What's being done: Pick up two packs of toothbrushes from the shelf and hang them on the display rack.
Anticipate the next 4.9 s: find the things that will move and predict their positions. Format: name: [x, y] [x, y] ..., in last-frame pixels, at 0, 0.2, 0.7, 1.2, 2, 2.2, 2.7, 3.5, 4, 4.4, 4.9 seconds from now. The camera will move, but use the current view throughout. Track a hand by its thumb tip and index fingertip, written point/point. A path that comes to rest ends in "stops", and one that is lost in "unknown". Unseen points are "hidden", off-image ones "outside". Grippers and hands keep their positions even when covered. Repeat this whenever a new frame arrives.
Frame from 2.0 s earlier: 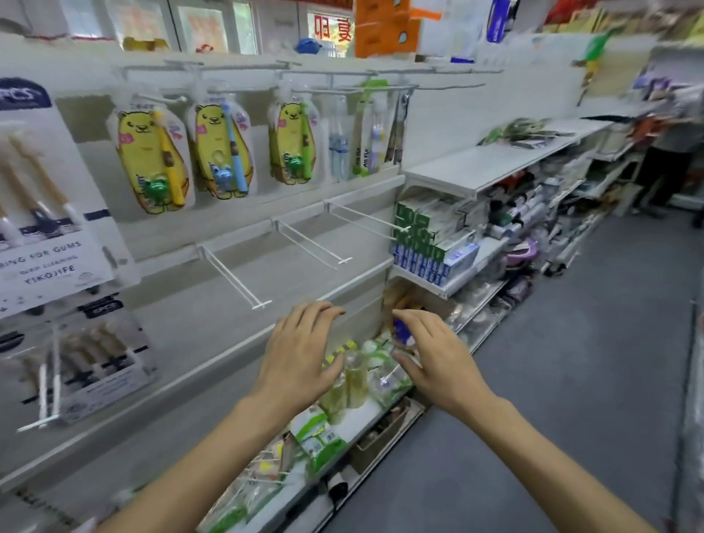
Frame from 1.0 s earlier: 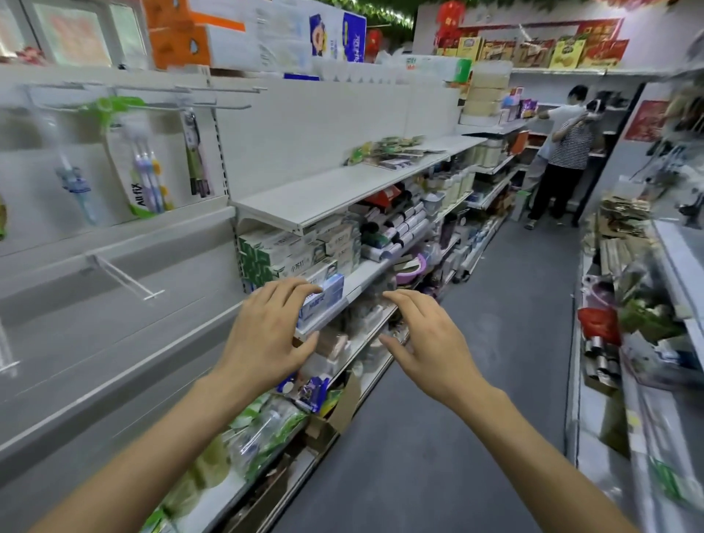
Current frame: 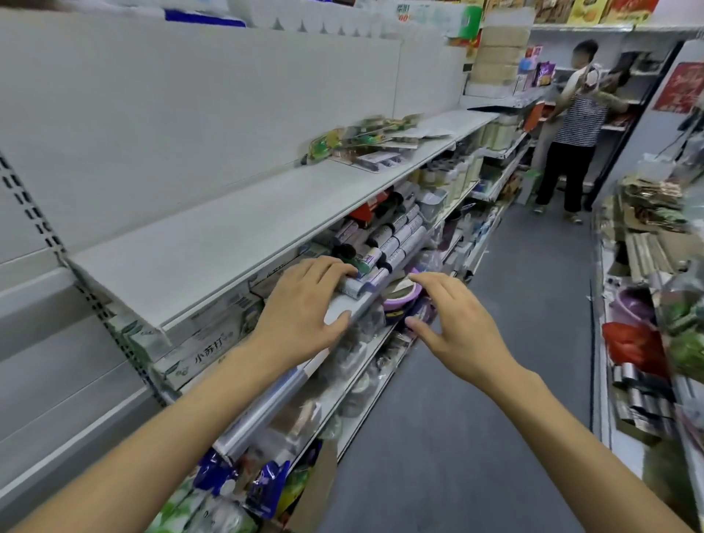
green toothbrush in yellow bear pack: [323, 146] [323, 146] [323, 146] [323, 146] [321, 129] [308, 126] [308, 166] [331, 209] [282, 311] outside outside
yellow toothbrush in yellow bear pack: hidden hidden hidden [384, 132] [380, 131] [382, 126] [368, 145] [368, 178] [332, 264] [276, 395] outside
left hand: [345, 313]/[349, 274] [376, 279]/[377, 247] [411, 214]/[406, 190] [358, 157]/[352, 136] [324, 131]/[322, 124] [327, 124]/[318, 120] [331, 155]/[320, 156] [366, 205]/[348, 197] [342, 311]/[309, 313] outside unknown
right hand: [409, 319]/[412, 277] [431, 280]/[432, 246] [453, 215]/[449, 190] [407, 164]/[404, 146] [391, 145]/[378, 130] [391, 140]/[378, 121] [378, 165]/[368, 142] [380, 198]/[370, 188] [349, 281]/[326, 255] [302, 407]/[267, 386] outside

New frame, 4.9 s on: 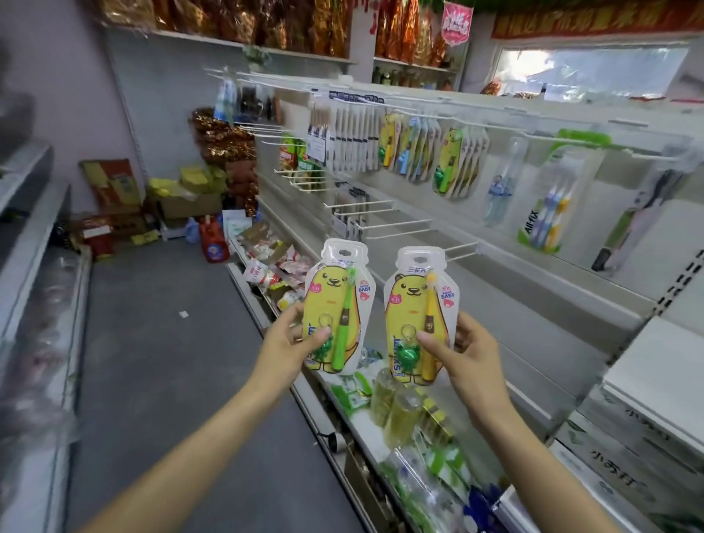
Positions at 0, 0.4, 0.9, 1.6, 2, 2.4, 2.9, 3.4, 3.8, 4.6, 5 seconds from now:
green toothbrush in yellow bear pack: [336, 309] [316, 240] [307, 204] [285, 168] [277, 164] [276, 161] [282, 153] [284, 157] [289, 159] [349, 158] [372, 149]
yellow toothbrush in yellow bear pack: [419, 318] [381, 243] [358, 209] [326, 149] [325, 133] [339, 135] [369, 135] [384, 137] stops
left hand: [330, 330]/[321, 313] [311, 260]/[308, 247] [304, 221]/[303, 209] [284, 183]/[287, 178] [275, 181]/[280, 175] [275, 175]/[281, 170] [279, 169]/[286, 163] [282, 172]/[290, 169] [288, 175]/[297, 171] [338, 196]/[351, 190] [362, 194]/[366, 181]
right hand: [419, 335]/[425, 315] [380, 255]/[386, 239] [357, 220]/[361, 207] [321, 157]/[327, 145] [318, 138]/[326, 130] [331, 139]/[341, 132] [365, 138]/[368, 133] [376, 141]/[382, 143] [354, 153]/[367, 152] [357, 156]/[368, 155] [380, 146]/[387, 145]

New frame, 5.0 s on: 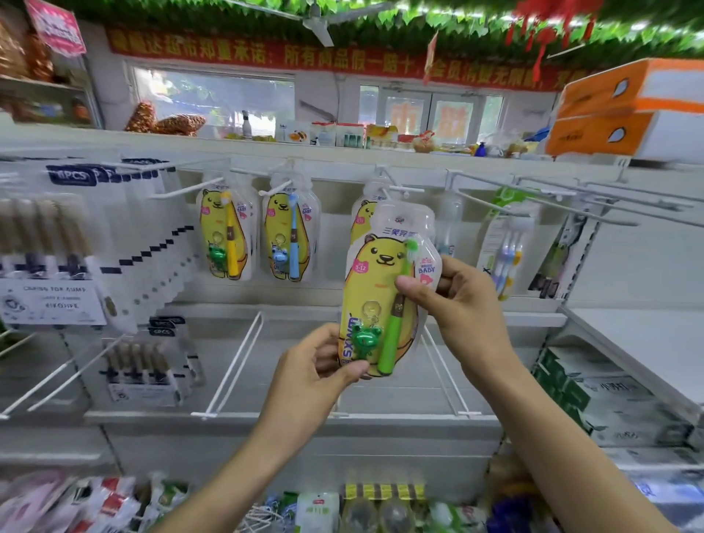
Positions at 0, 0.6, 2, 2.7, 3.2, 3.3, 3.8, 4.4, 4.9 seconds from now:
green toothbrush in yellow bear pack: [386, 292] [376, 261] [371, 242] stops
left hand: [364, 368]/[362, 343] [364, 317]/[361, 301] [423, 381]/[429, 346] outside outside outside outside outside outside
right hand: [401, 281]/[399, 272] [385, 247]/[384, 242] [487, 386]/[494, 360] outside outside outside outside outside outside

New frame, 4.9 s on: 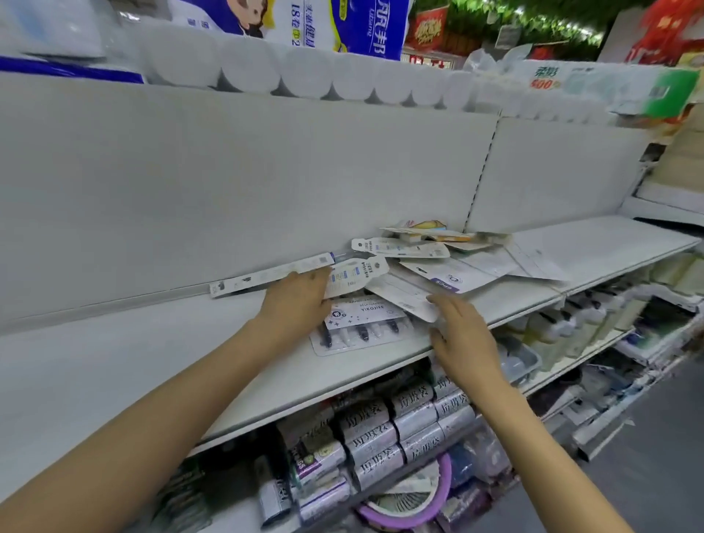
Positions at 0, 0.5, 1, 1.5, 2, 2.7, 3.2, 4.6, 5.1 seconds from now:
blue toothbrush in yellow bear pack: [352, 275] [293, 245] [167, 271] outside hidden hidden hidden hidden hidden
white six-pack of toothbrushes: [405, 295] [395, 263] [342, 218] [137, 258] outside hidden hidden hidden hidden
left hand: [325, 297]/[327, 265] [273, 262]/[273, 256] [163, 291]/[170, 273] outside unknown
right hand: [440, 337]/[432, 305] [425, 281]/[419, 269] [373, 234]/[379, 234] [211, 270]/[219, 263] outside unknown

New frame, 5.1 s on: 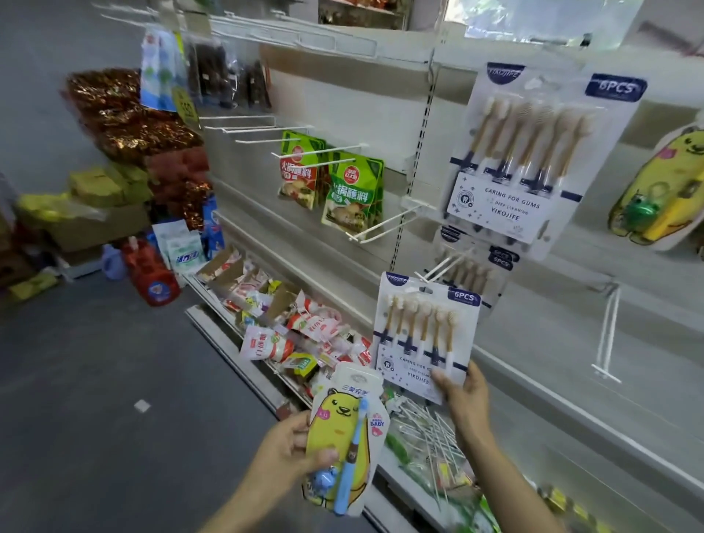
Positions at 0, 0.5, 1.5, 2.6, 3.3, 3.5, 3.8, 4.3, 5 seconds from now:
blue toothbrush in yellow bear pack: [344, 442] [352, 411] [408, 358] outside outside outside outside outside outside
white six-pack of toothbrushes: [424, 337] [435, 315] [466, 287] stops
left hand: [346, 463]/[336, 424] [353, 440]/[343, 408] [406, 375]/[391, 356] [632, 434]/[659, 393] outside outside outside outside outside
right hand: [430, 371]/[442, 356] [438, 344]/[451, 334] [475, 321]/[494, 310] outside outside outside outside outside outside

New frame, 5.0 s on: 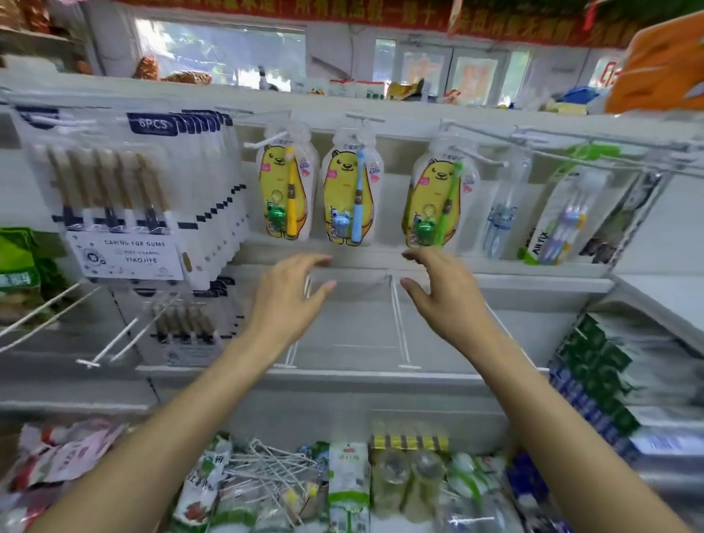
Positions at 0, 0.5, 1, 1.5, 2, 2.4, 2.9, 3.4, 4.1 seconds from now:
left hand: [333, 280]/[329, 259] [485, 398]/[483, 350] outside outside outside outside outside outside outside
right hand: [405, 280]/[407, 256] [586, 427]/[600, 384] outside outside outside outside outside outside outside

